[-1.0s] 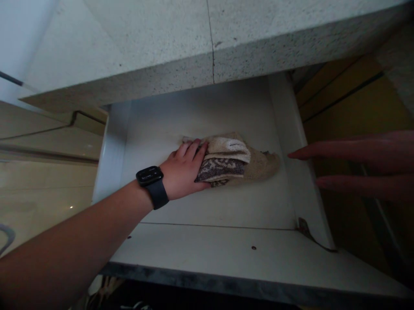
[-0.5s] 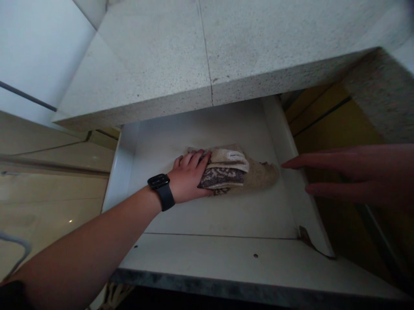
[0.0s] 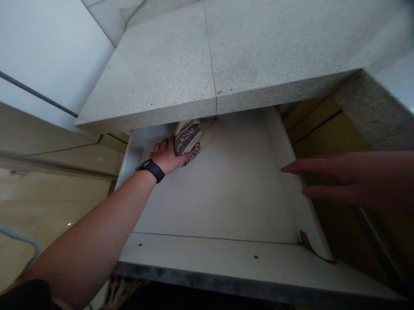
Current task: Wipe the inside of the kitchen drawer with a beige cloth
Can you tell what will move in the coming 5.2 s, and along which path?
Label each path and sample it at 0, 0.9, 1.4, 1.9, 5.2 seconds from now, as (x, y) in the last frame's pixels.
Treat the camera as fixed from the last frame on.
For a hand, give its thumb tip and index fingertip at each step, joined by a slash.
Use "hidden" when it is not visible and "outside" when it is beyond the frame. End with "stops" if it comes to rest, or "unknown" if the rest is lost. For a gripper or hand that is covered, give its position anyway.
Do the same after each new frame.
beige cloth with brown pattern: (193, 139) (204, 139) (229, 174) (191, 143) (238, 194)
left hand: (191, 155)/(174, 137) (194, 156)/(187, 134) (199, 178)/(211, 152) (173, 147)/(166, 130) (223, 205)/(218, 187)

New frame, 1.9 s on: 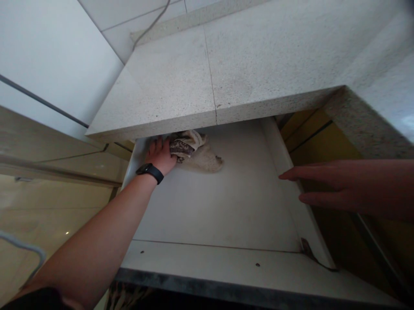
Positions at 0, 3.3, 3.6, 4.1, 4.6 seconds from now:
beige cloth with brown pattern: (192, 151) (239, 201) stops
left hand: (175, 154)/(169, 139) (224, 211)/(219, 193) stops

